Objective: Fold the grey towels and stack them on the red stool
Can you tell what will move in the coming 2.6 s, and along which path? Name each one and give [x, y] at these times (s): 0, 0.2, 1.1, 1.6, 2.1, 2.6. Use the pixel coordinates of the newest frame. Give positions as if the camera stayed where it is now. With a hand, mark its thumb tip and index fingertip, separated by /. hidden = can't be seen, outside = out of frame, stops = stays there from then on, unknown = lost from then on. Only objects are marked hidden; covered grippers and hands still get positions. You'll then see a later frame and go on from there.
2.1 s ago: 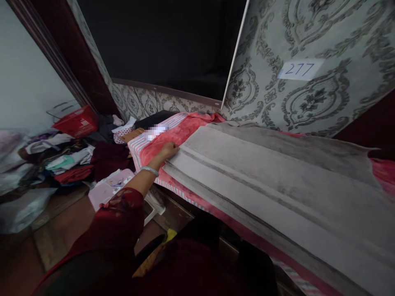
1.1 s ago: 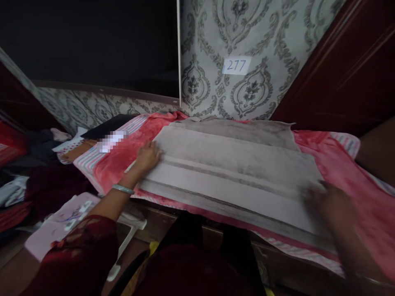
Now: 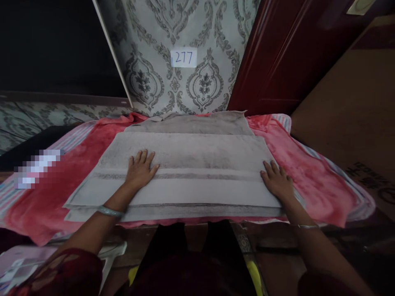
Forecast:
left hand: [156, 164]/[153, 152] [132, 164]/[129, 153] [171, 202]/[174, 186] [168, 192]/[175, 190] [174, 180]/[167, 186] [170, 181]/[166, 186]

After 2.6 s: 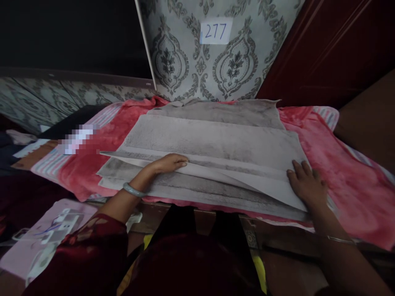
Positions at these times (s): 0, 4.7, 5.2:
grey striped towel with white tag: [212, 154] [214, 160] [216, 160]
left hand: [187, 165]/[182, 169] [115, 158]/[116, 156] unknown

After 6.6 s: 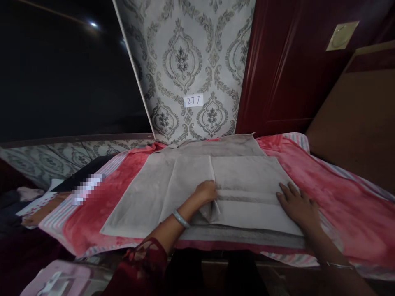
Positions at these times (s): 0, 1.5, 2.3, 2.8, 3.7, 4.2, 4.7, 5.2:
grey striped towel with white tag: [221, 189] [211, 189] [213, 189] [214, 190] [218, 189] [216, 189] [218, 191] [220, 190]
left hand: [212, 191]/[214, 187] [171, 189]/[170, 183] [174, 192]/[172, 183] [174, 195]/[174, 184] [176, 195]/[175, 185] [188, 181]/[191, 172] [211, 170]/[214, 162] [215, 167]/[217, 160]
right hand: [279, 192]/[280, 184] [210, 180]/[214, 183] [212, 174]/[214, 177] [214, 172]/[215, 176] [218, 187]/[218, 186] [202, 200]/[198, 185] [197, 208]/[193, 191] [198, 212]/[192, 195]

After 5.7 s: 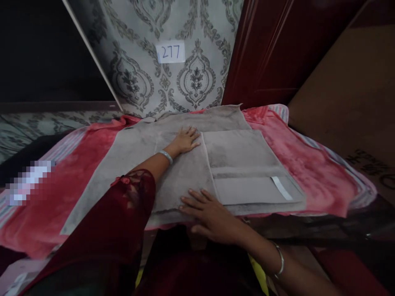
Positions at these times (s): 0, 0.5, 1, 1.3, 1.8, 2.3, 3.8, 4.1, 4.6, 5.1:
grey striped towel with white tag: [206, 167] [204, 169] [202, 169] [204, 164] [205, 164] [204, 161] [204, 160] stops
left hand: [199, 143]/[200, 135] [175, 158]/[179, 148] [174, 155]/[177, 146] [177, 152]/[178, 144] [198, 165]/[200, 154] [198, 164]/[199, 154] [198, 164]/[200, 154] [198, 164]/[200, 154] [205, 167]/[210, 156] [249, 157]/[255, 150]
right hand: [190, 230]/[178, 207] [164, 205]/[153, 189] [168, 240]/[157, 217] [256, 183]/[247, 179] [301, 190]/[302, 197] [296, 188]/[306, 191] [294, 182]/[301, 187] [295, 183]/[299, 185] [262, 181]/[261, 167] [262, 184]/[262, 168]

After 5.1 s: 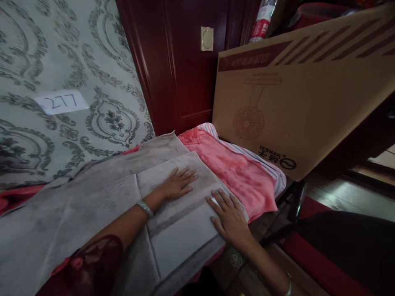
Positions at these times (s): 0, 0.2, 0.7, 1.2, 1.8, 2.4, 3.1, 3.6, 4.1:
grey striped towel with white tag: [145, 215] [146, 216] [155, 215] [161, 218] [156, 218] [150, 220] [124, 238] [117, 236] [126, 242]
left hand: [192, 190]/[198, 178] [187, 171]/[189, 162] [190, 161]/[191, 156] [189, 158]/[189, 154] [186, 148]/[185, 147] [172, 171]/[169, 170] [104, 209]/[109, 215] [94, 212]/[103, 194] [99, 205]/[101, 207]
right hand: [212, 217]/[205, 198] [212, 218]/[206, 199] [212, 218]/[206, 198] [212, 217]/[205, 198] [210, 181]/[210, 170] [215, 188]/[209, 184] [97, 277]/[92, 269] outside outside

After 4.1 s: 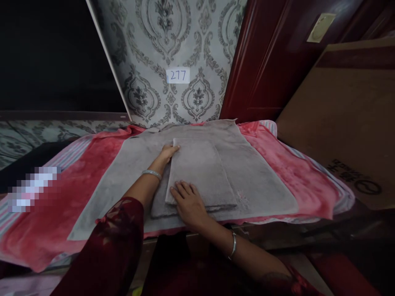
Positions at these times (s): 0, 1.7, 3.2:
left hand: [180, 148]/[179, 150] [171, 142]/[168, 144] [207, 152]/[212, 147]
right hand: [178, 202]/[170, 189] [181, 199]/[175, 181] [193, 190]/[186, 173]

